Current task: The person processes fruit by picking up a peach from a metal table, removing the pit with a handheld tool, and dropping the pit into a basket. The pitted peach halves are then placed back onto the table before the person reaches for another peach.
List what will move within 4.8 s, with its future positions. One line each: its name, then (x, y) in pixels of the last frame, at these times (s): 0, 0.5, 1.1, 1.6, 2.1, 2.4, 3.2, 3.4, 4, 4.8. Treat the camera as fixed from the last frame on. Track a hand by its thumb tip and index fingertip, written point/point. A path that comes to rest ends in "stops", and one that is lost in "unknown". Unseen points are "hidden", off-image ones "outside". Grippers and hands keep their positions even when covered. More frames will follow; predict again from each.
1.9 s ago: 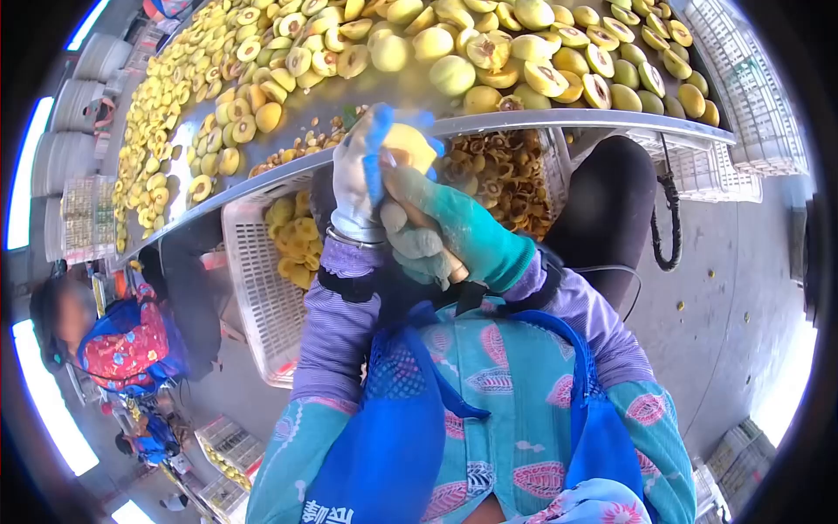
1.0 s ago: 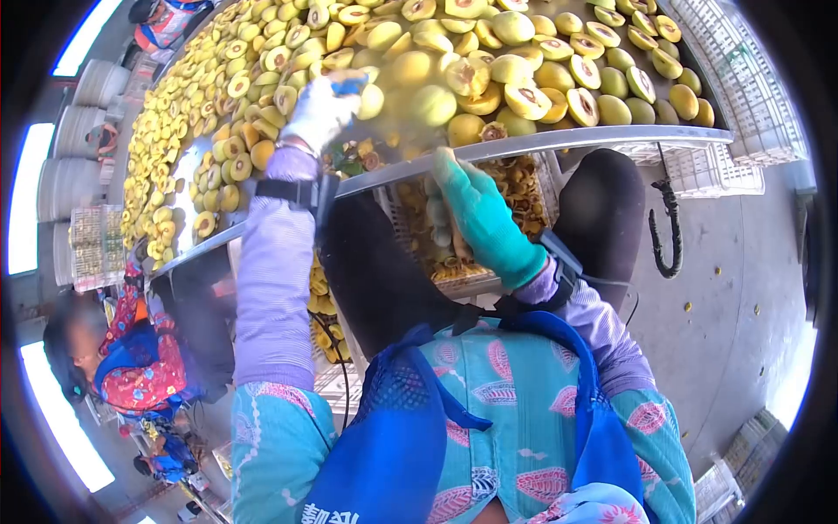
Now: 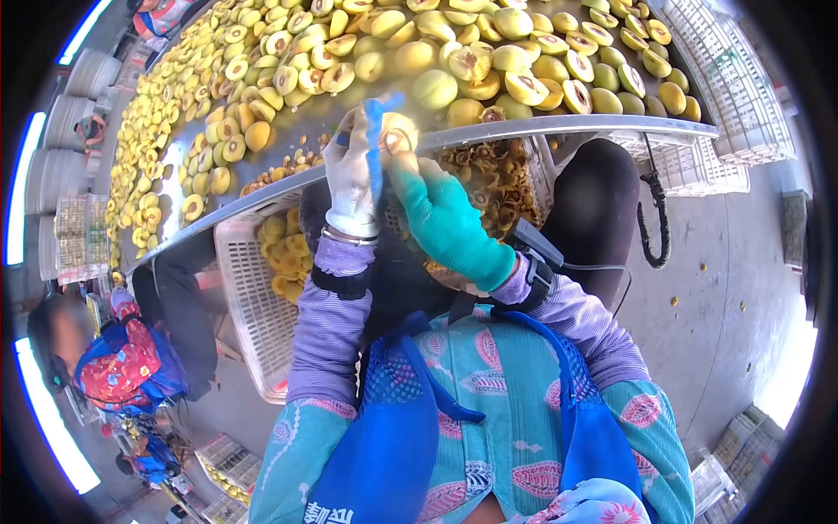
wooden-handled pitting tool: (401, 155) (406, 156) (403, 162) (427, 232) (449, 219) (453, 208) (396, 150) (402, 156) (426, 229) (429, 237)
yellow peach half: (397, 134) (405, 139) (404, 140) (414, 159) (285, 229) hidden hidden hidden hidden hidden
yellow peach half: (371, 65) (371, 65) (371, 65) (371, 65) (371, 65) (375, 54) (395, 132) (405, 140) (416, 142) (430, 158)
left hand: (366, 106)/(387, 105) (372, 111)/(395, 111) (379, 108)/(405, 114) (408, 120)/(438, 144) (272, 196)/(271, 190) (385, 69)/(373, 47) (359, 105)/(393, 108) (375, 111)/(402, 117) (403, 112)/(426, 122) (432, 140)/(451, 114)
right hand: (397, 168)/(398, 185) (405, 193)/(392, 170) (404, 161)/(394, 198) (414, 175)/(403, 222) (438, 173)/(430, 201) (446, 162)/(432, 195) (391, 151)/(389, 192) (400, 157)/(390, 202) (412, 155)/(397, 203) (426, 164)/(408, 208)

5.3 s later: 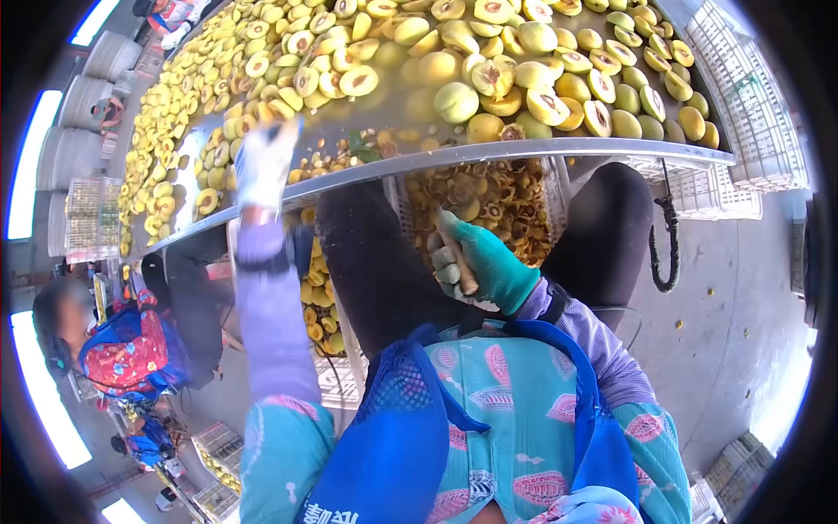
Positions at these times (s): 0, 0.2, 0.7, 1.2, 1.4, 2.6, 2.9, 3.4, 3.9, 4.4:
wooden-handled pitting tool: (457, 253) (463, 237) (403, 167) (410, 190) (424, 255) (436, 261) (437, 258) (452, 266) (458, 248) (479, 193)
yellow peach half: (359, 81) (366, 78) (396, 149) (415, 170) (411, 178) (442, 178) (437, 177) (439, 181) (275, 230) hidden
left hand: (298, 117)/(283, 128) (376, 83)/(365, 59) (387, 125)/(401, 125) (390, 130)/(411, 134) (388, 143)/(408, 154) (434, 140)/(452, 146) (421, 138)/(441, 139) (411, 151)/(456, 153) (291, 213)/(274, 205) (410, 111)/(416, 91)
right hand: (446, 211)/(435, 240) (453, 183)/(442, 216) (401, 177)/(417, 188) (406, 197)/(403, 227) (406, 197)/(399, 245) (433, 191)/(410, 239) (428, 192)/(413, 239) (445, 199)/(432, 244) (450, 202)/(445, 237) (471, 152)/(463, 183)

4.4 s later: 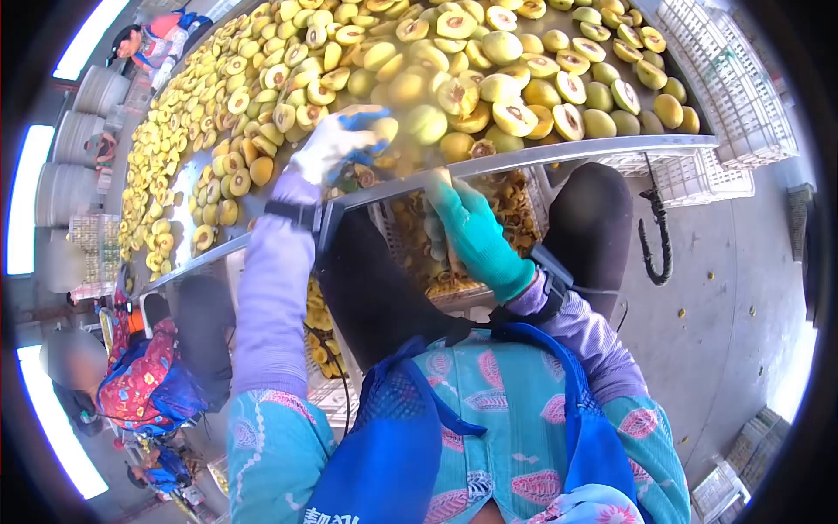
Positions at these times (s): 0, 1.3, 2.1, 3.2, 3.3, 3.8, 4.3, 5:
wooden-handled pitting tool: (445, 216) (399, 270) (422, 270) (411, 172) (406, 188) (398, 213) (389, 212) (410, 281)
yellow peach half: (381, 130) (381, 197) (298, 256) hidden hidden hidden hidden hidden
greenish-yellow peach half: (426, 124) (426, 124) (426, 124) (386, 145) (380, 151) (382, 195) (392, 192) (407, 199)
left hand: (379, 140)/(385, 118) (351, 169)/(388, 171) (295, 240)/(294, 232) (348, 135)/(364, 123) (367, 148)/(365, 132) (342, 177)/(380, 173) (352, 175)/(386, 175) (381, 167)/(408, 175)
right hand: (432, 178)/(429, 208) (379, 217)/(376, 261) (410, 223)/(398, 262) (378, 146)/(377, 162) (380, 135)/(373, 160) (397, 233)/(404, 218) (386, 249)/(390, 242) (402, 234)/(389, 276)

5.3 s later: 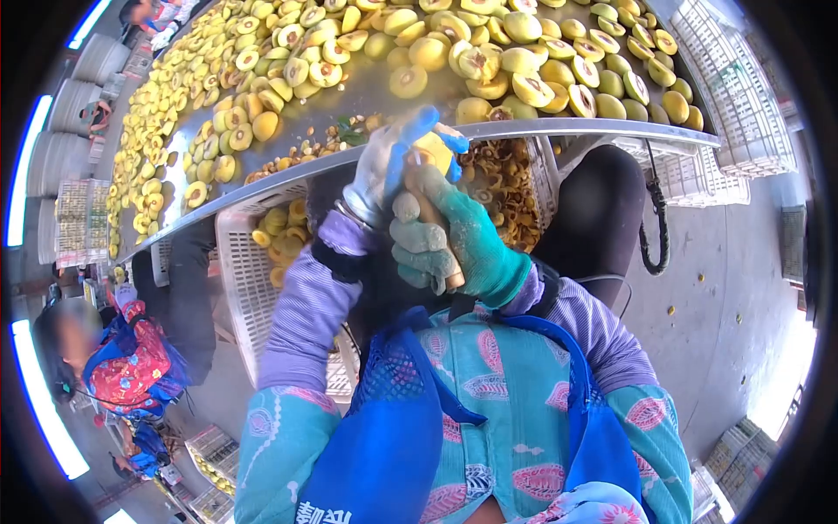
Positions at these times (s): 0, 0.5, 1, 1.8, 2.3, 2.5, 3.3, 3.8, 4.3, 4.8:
wooden-handled pitting tool: (436, 229) (455, 234) (448, 124) (425, 153) (442, 209) (451, 222) (465, 221) (483, 123) (440, 147) (444, 201)
greenish-yellow peach half: (409, 81) (409, 81) (402, 96) (422, 139) (442, 129) (436, 136) hidden hidden hidden hidden
ragged yellow peach half: (479, 63) (479, 63) (479, 63) (479, 63) (479, 63) (479, 63) (479, 63) (436, 88) (429, 123) (440, 142)
left hand: (431, 127)/(457, 134) (293, 143)/(284, 143) (414, 94)/(408, 81) (399, 105)/(424, 120) (423, 95)/(440, 99) (423, 89)/(448, 120) (411, 60)/(401, 60) (448, 92)/(448, 74) (399, 98)/(424, 96) (410, 102)/(445, 114)
right hand: (432, 166)/(412, 210) (444, 194)/(434, 226) (444, 127)/(445, 144) (423, 184)/(419, 159) (443, 149)/(419, 191) (444, 146)/(420, 199) (463, 177)/(448, 203) (479, 122)/(474, 138) (434, 156)/(445, 170) (435, 169)/(427, 211)

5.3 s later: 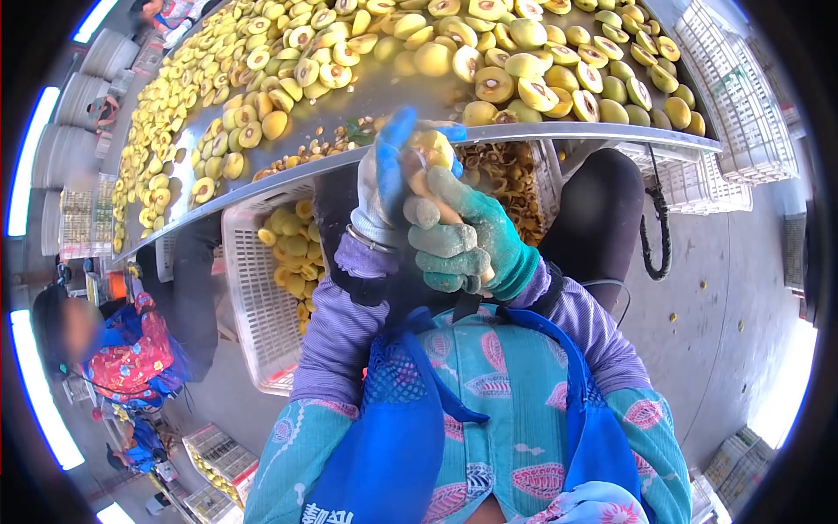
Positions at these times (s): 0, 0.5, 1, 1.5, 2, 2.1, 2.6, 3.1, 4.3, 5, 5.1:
wooden-handled pitting tool: (449, 219) (501, 166) (626, 57) (482, 44) (437, 118) (429, 142) (434, 129) (425, 176) (438, 234) (454, 221) (455, 223)
yellow peach half: hidden hidden hidden hidden (370, 122) (370, 125) (391, 143) (412, 157) (443, 174) (461, 165) (457, 164)
yellow peach half with red pit: hidden hidden (576, 127) (516, 128) (510, 110) stops
heap of yellow peach halves: (566, 79) (566, 79) (547, 76) (427, 92) (415, 90) stops
left hand: (400, 110)/(444, 125) (265, 168)/(259, 171) (519, 10)/outside (385, 76)/(390, 52) (378, 134)/(363, 108) (383, 133)/(366, 109) (387, 150)/(379, 119) (393, 139)/(405, 130) (440, 144)/(447, 142) (463, 127)/(483, 151) (443, 127)/(475, 148)
right hand: (440, 169)/(432, 212) (493, 142)/(487, 170) (620, 56)/(630, 61) (473, 51)/(482, 47) (424, 116)/(429, 127) (423, 152)/(429, 161) (429, 133)/(431, 145) (420, 187)/(434, 196) (436, 194)/(413, 227) (455, 176)/(441, 210) (460, 183)/(446, 220)

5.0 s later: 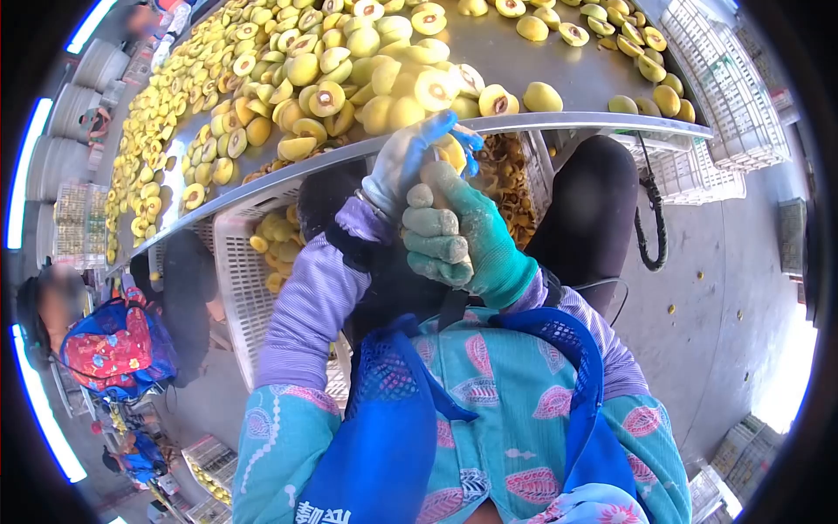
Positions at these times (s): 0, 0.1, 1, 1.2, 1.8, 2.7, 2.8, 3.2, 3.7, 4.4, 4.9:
wooden-handled pitting tool: (443, 210) (444, 212) (369, 163) (390, 167) (402, 170) (434, 192) (445, 174) (428, 195) (381, 151) (393, 169) (422, 221)
yellow peach half: (296, 148) (296, 148) (339, 150) (381, 151) (402, 151) (398, 157) (329, 183) hidden hidden hidden hidden
yellow peach half: (309, 131) (309, 131) (309, 131) (309, 131) (309, 131) (309, 131) (309, 131) (303, 127) (364, 138) (393, 143) (409, 148)
left hand: (448, 113)/(470, 140) (428, 115)/(462, 137) (327, 131)/(333, 121) (366, 129)/(379, 116) (382, 115)/(394, 113) (404, 144)/(403, 134) (333, 163)/(324, 153) (308, 130)/(289, 112) (334, 112)/(371, 113) (371, 111)/(392, 120) (404, 103)/(422, 125)
right hand: (442, 164)/(428, 197) (448, 171)/(434, 207) (364, 175)/(383, 182) (394, 194)/(387, 168) (396, 166)/(393, 199) (438, 156)/(427, 188) (455, 154)/(446, 178) (419, 163)/(411, 187) (378, 162)/(393, 174) (387, 159)/(380, 206) (407, 165)/(401, 211)

